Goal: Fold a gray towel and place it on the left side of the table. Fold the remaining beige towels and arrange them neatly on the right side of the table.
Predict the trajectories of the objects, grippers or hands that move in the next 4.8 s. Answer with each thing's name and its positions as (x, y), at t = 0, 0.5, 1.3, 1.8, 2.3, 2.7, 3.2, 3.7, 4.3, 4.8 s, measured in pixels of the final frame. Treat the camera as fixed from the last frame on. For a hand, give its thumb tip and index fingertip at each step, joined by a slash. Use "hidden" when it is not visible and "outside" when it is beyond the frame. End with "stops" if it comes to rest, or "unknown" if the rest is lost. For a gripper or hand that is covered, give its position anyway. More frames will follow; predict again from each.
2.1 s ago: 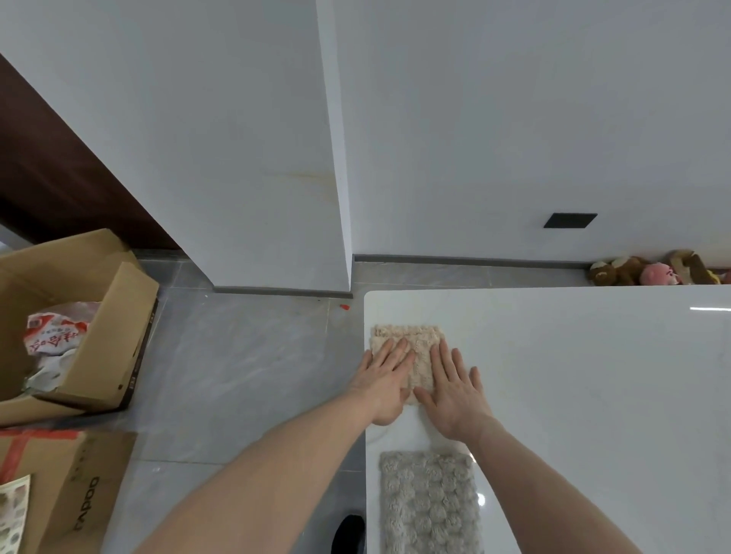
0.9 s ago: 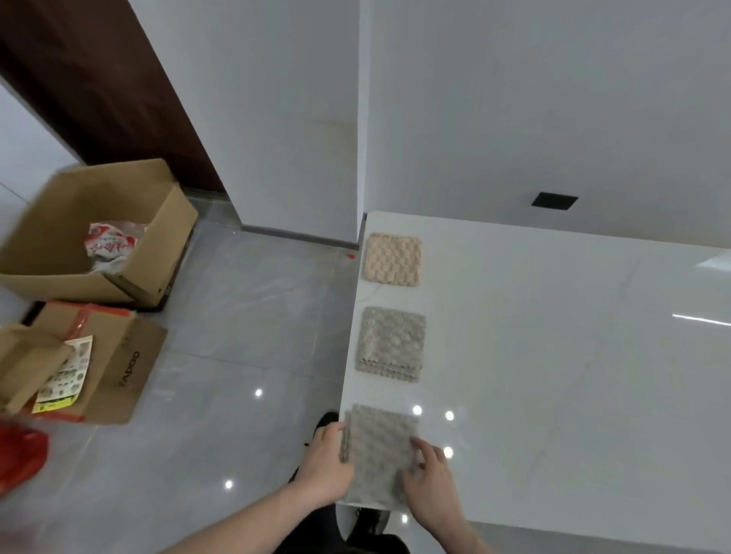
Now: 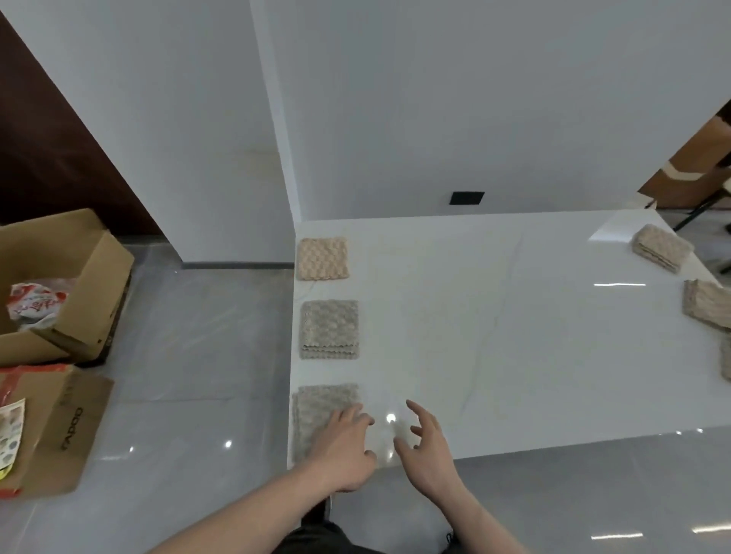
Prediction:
folded beige towel: (725, 356) (725, 356) (725, 356) (725, 356) outside outside outside outside outside outside
left hand: (367, 449)/(371, 415) (550, 417)/(536, 385) (717, 381)/(694, 359) outside outside outside outside outside outside outside
right hand: (400, 440)/(407, 401) (603, 416)/(596, 384) outside outside outside outside outside outside outside outside

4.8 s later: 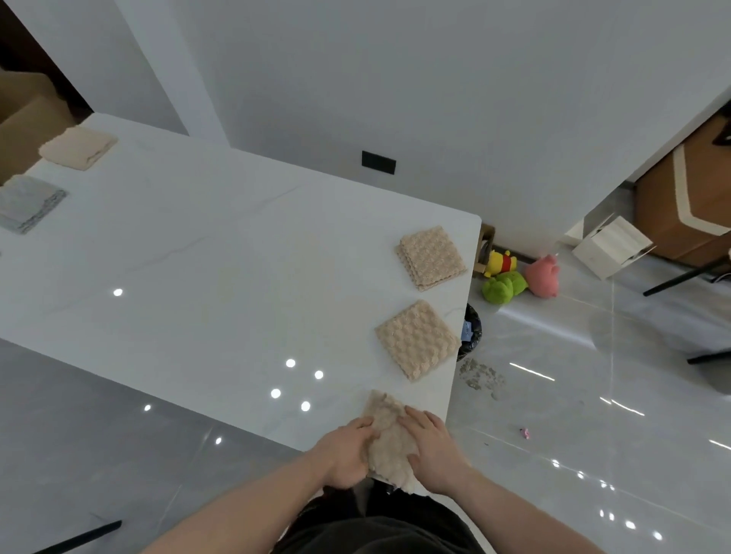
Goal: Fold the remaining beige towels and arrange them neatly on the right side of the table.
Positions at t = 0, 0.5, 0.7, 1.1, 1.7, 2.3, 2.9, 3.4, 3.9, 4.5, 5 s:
folded beige towel: (388, 439) (400, 420) stops
folded beige towel: (418, 339) (418, 339) (419, 339) (424, 339) (426, 349) (437, 346) (445, 337) (442, 337) (455, 325) stops
folded beige towel: (431, 257) (431, 257) (431, 257) (431, 257) (431, 257) (431, 257) (431, 257) (431, 257) (434, 257) (447, 259) (452, 241)
left hand: (378, 463)/(381, 427) (392, 357)/(385, 338) (401, 347)/(381, 323) (398, 345)/(397, 339) (396, 359)/(386, 341) (411, 351)/(399, 332) (425, 347)/(420, 335) (441, 358)/(427, 346) (433, 310)/(426, 301) (452, 286)/(430, 275) (459, 258)/(440, 253)
right hand: (415, 451)/(400, 414) (456, 357)/(470, 344) (456, 339)/(465, 333) (455, 328)/(453, 324) (462, 328)/(458, 328) (454, 327)/(449, 315) (445, 316)/(433, 306) (457, 333)/(433, 328) (453, 250)/(459, 241) (471, 250)/(472, 232) (471, 229)/(465, 229)

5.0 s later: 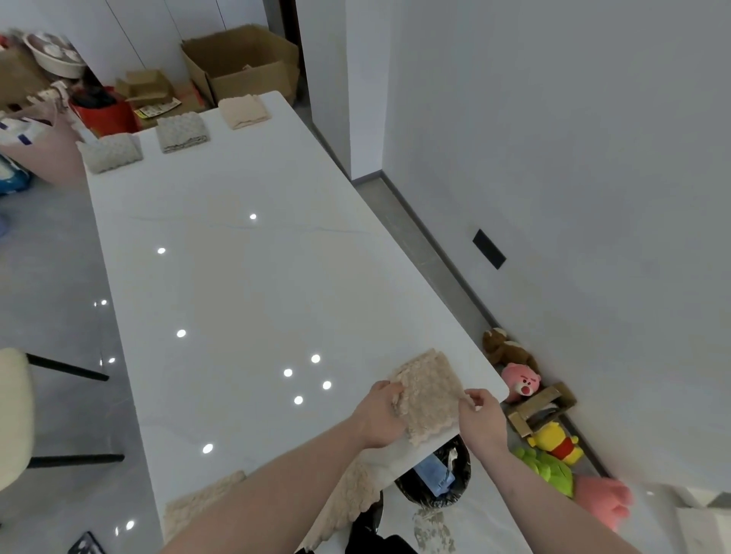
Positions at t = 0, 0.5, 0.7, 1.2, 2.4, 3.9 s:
left hand: (413, 422)/(409, 397) (380, 420)/(384, 373) (363, 432)/(369, 384) (344, 499)/(343, 434) (338, 452)/(349, 421) (247, 526)/(222, 484)
right hand: (467, 399)/(465, 392) (440, 411)/(440, 376) (428, 416)/(430, 381) (416, 420)/(413, 385) (441, 430)/(407, 393) (321, 504)/(324, 455)

